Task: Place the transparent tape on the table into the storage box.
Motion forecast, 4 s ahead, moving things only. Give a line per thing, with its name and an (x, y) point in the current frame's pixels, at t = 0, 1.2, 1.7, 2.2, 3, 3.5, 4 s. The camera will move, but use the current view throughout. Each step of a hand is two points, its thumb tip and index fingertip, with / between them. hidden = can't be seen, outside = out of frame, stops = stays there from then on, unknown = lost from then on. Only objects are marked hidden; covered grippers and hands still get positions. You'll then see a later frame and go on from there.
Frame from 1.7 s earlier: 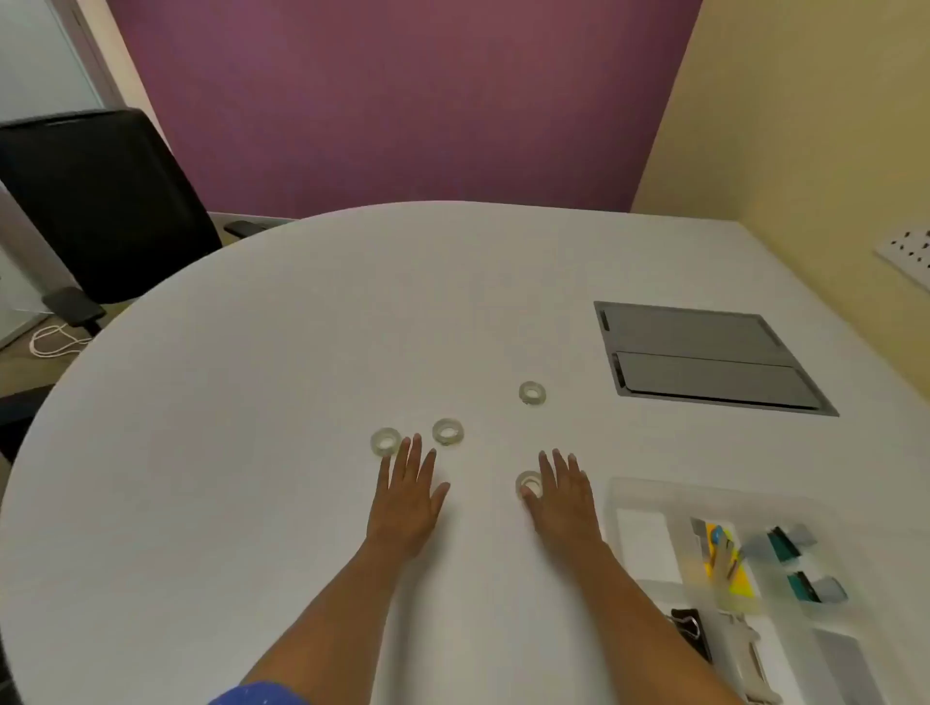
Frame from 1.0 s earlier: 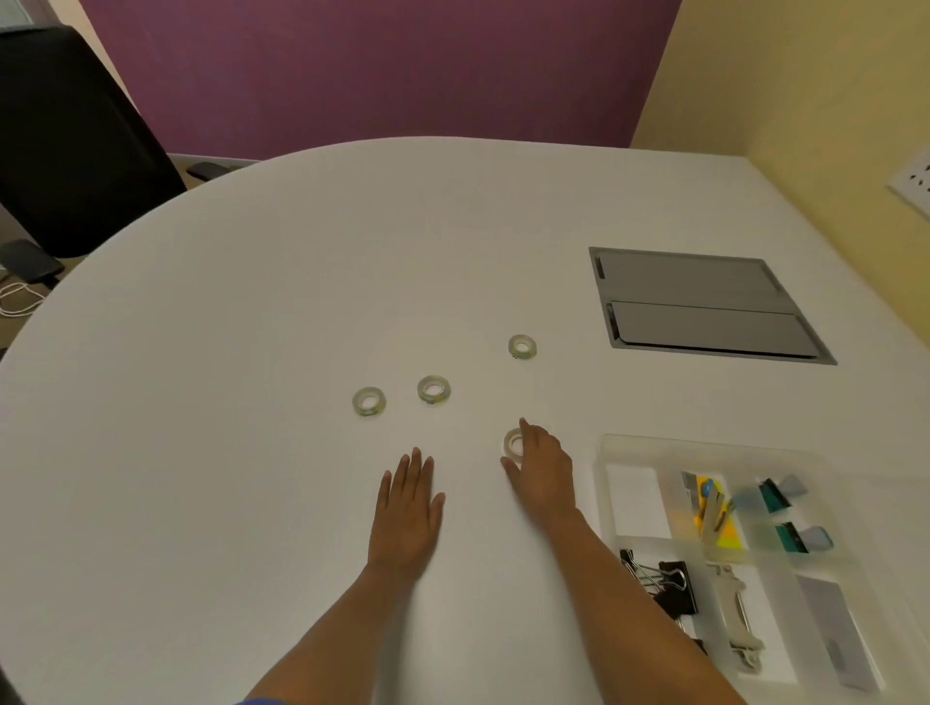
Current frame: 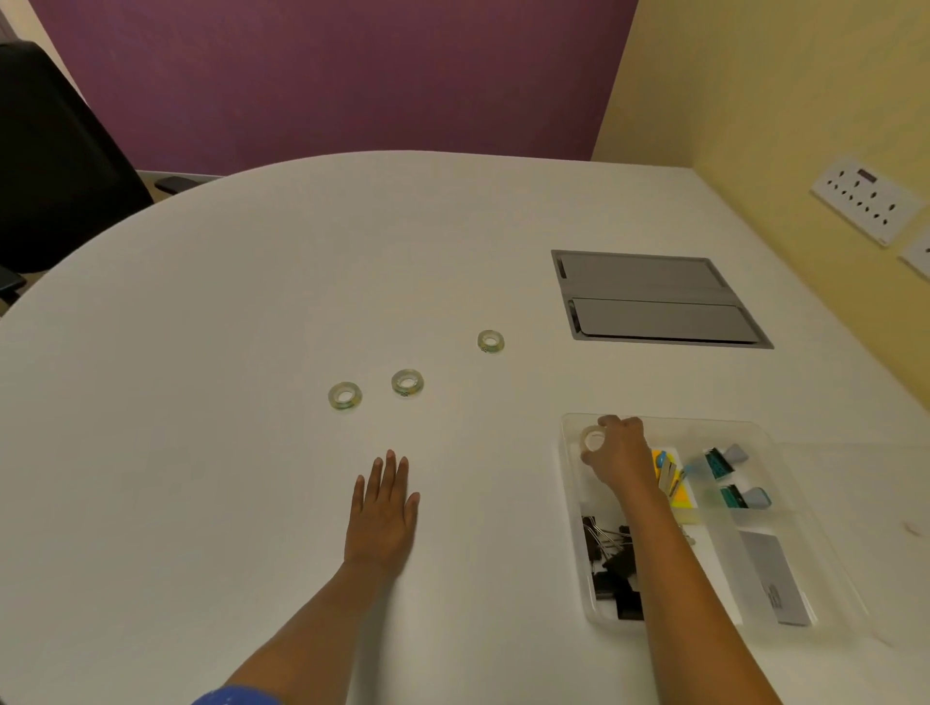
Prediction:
transparent tape roll: (491, 340) (491, 340) (491, 340) (486, 362) (516, 370) (595, 441) (596, 450)
left hand: (410, 491)/(396, 452) (413, 484)/(397, 445) (428, 443)/(415, 406) (429, 441)/(415, 404) (423, 459)/(408, 422) (419, 490)/(405, 451) (419, 493)/(405, 455)
right hand: (586, 456)/(601, 423) (563, 398)/(567, 379) (492, 362)/(496, 343) (480, 370)/(496, 352) (507, 386)/(525, 358) (587, 454)/(608, 429) (608, 463)/(603, 441)

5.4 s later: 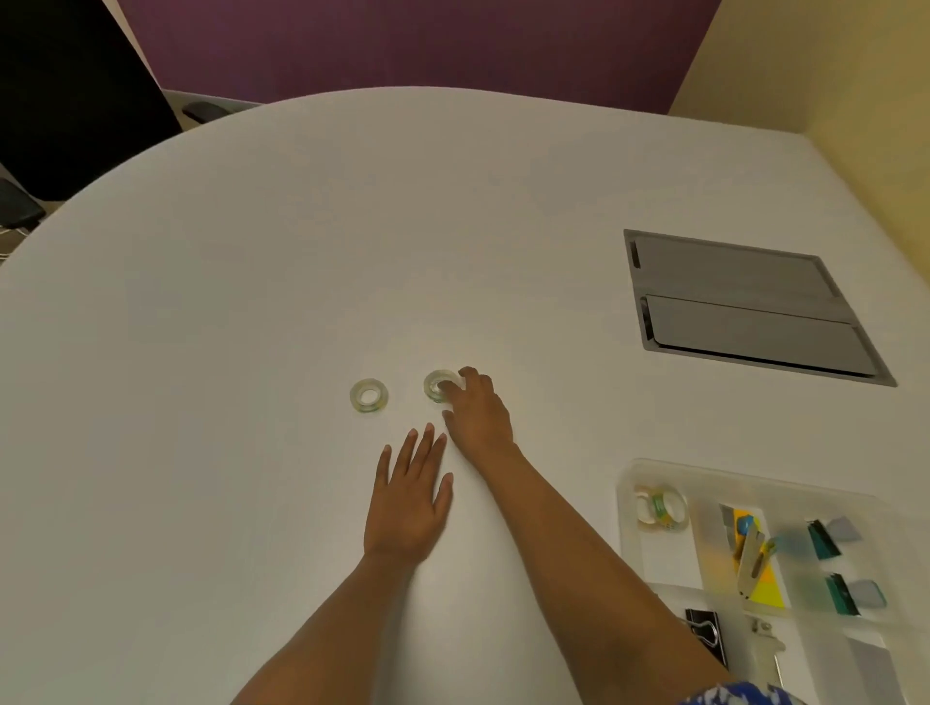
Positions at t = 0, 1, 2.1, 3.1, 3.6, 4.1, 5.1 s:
transparent tape roll: (442, 385) (560, 440) (652, 500) stops
transparent tape roll: (369, 395) (369, 395) (369, 395) (369, 395) (369, 392) (473, 409) (666, 514)
left hand: (445, 473)/(433, 427) (438, 491)/(430, 446) (438, 509)/(426, 462) (445, 476)/(433, 428) (445, 477)/(434, 435) (440, 475)/(430, 431) (442, 520)/(424, 473)
right hand: (450, 406)/(447, 379) (552, 461)/(573, 415) (647, 515)/(661, 473) (377, 415)/(381, 372) (367, 402)/(372, 364) (464, 425)/(476, 379) (677, 536)/(687, 494)

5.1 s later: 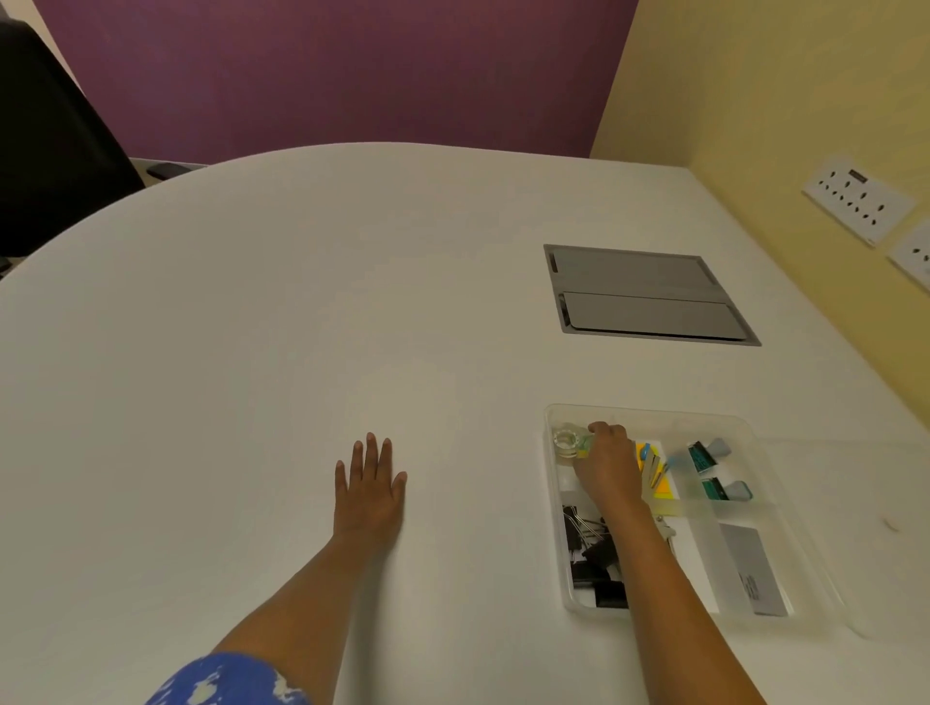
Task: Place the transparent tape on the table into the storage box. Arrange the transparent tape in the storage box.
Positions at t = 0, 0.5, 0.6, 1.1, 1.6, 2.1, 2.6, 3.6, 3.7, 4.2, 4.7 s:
transparent tape roll: (583, 452) (589, 473) (589, 473) (589, 473) (589, 473) (589, 473) (589, 473) (623, 436) (625, 436) (611, 460) (613, 477)
left hand: (396, 472)/(380, 436) (424, 475)/(420, 447) (437, 471)/(437, 448) (539, 435)/(547, 426) (585, 440)/(583, 400) (570, 465)/(573, 414) (574, 456)/(573, 418) (572, 471)/(564, 446) (572, 473)/(565, 448) (573, 457)/(566, 437) (561, 462)/(558, 448)
right hand: (587, 460)/(593, 429) (598, 447)/(602, 423) (603, 447)/(606, 424) (618, 446)/(610, 431) (612, 445)/(599, 432) (598, 454)/(595, 443) (606, 453)/(593, 443) (631, 430)/(626, 416) (630, 429)/(625, 415) (612, 439)/(598, 428) (607, 448)/(593, 437)

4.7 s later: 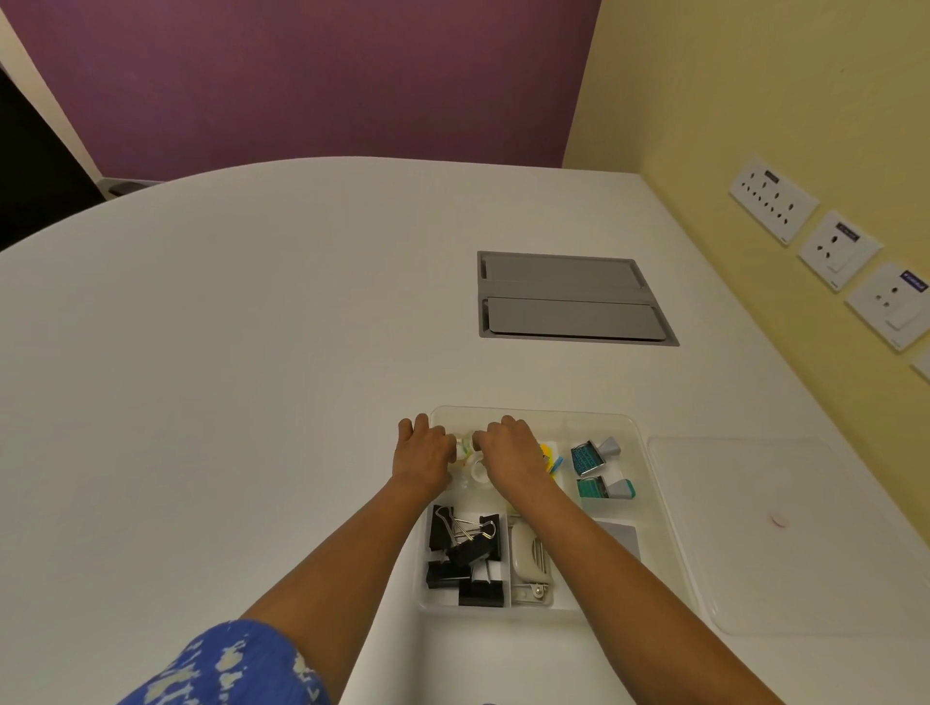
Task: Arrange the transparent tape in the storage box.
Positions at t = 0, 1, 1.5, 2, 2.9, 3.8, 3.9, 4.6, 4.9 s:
left hand: (447, 463)/(449, 449) (469, 454)/(455, 425) (464, 447)/(457, 427) (472, 451)/(457, 428) (464, 445)/(458, 424) (454, 464)/(450, 453) (454, 465)/(450, 453) (461, 470)/(457, 451) (471, 476)/(462, 453)
right hand: (492, 448)/(483, 438) (483, 438)/(468, 417) (485, 441)/(472, 421) (488, 449)/(482, 429) (496, 442)/(477, 417) (466, 477)/(470, 461) (467, 475)/(472, 460) (479, 467)/(470, 452) (470, 476)/(470, 461)

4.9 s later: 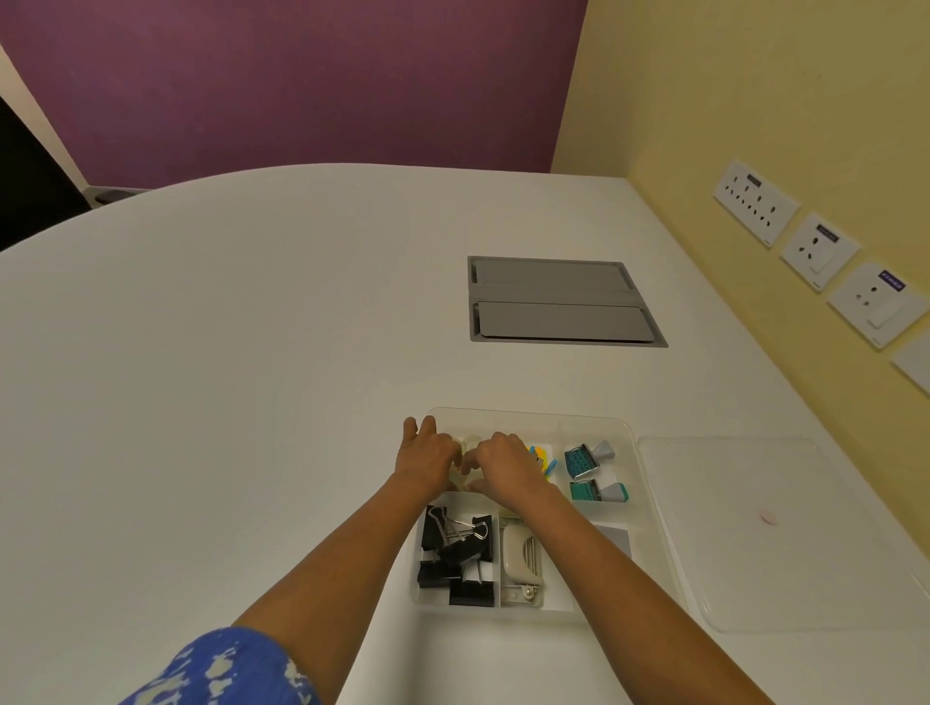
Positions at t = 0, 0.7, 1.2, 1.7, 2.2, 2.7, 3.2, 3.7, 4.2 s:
left hand: (463, 480)/(454, 457) (463, 473)/(450, 462) (461, 455)/(459, 429) (461, 460)/(451, 438) (456, 458)/(448, 439) (465, 466)/(445, 460) (464, 450)/(455, 447) (436, 459)/(438, 453) (522, 478)/(521, 467)
right hand: (463, 480)/(463, 465) (459, 476)/(468, 458) (483, 441)/(478, 428) (475, 448)/(467, 429) (477, 446)/(467, 423) (485, 441)/(473, 420) (486, 440)/(482, 415) (497, 472)/(503, 434) (579, 496)/(585, 462)

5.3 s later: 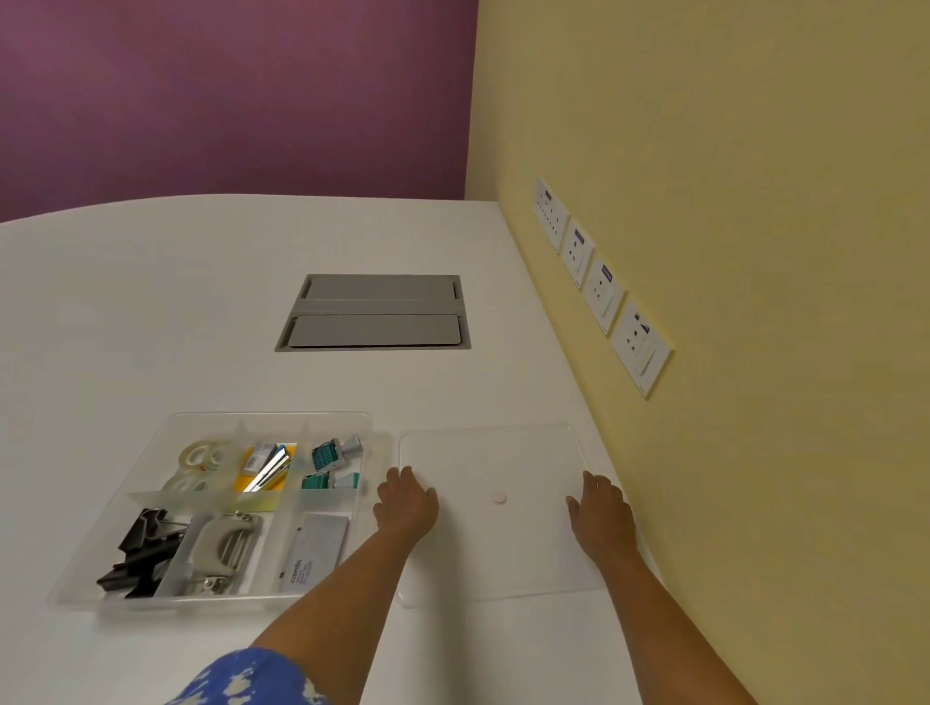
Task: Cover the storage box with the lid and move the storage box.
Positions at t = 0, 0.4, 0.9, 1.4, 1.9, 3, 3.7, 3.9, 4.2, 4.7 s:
clear plastic box lid: (498, 501) (507, 492) (482, 387) (336, 361) (268, 464) (262, 500) (269, 498) stops
left hand: (429, 485)/(405, 465) (423, 431)/(397, 436) (369, 292)/(398, 304) (194, 340)/(193, 300) (151, 405)/(157, 394) (172, 425)/(174, 412) (169, 414)/(181, 411) (172, 412)/(187, 425) stops
right hand: (571, 491)/(589, 470) (589, 470)/(604, 459) (598, 409)/(600, 393) (470, 376)/(467, 378) (371, 432)/(396, 418) (371, 425)/(386, 423) (379, 415)/(386, 424) stops

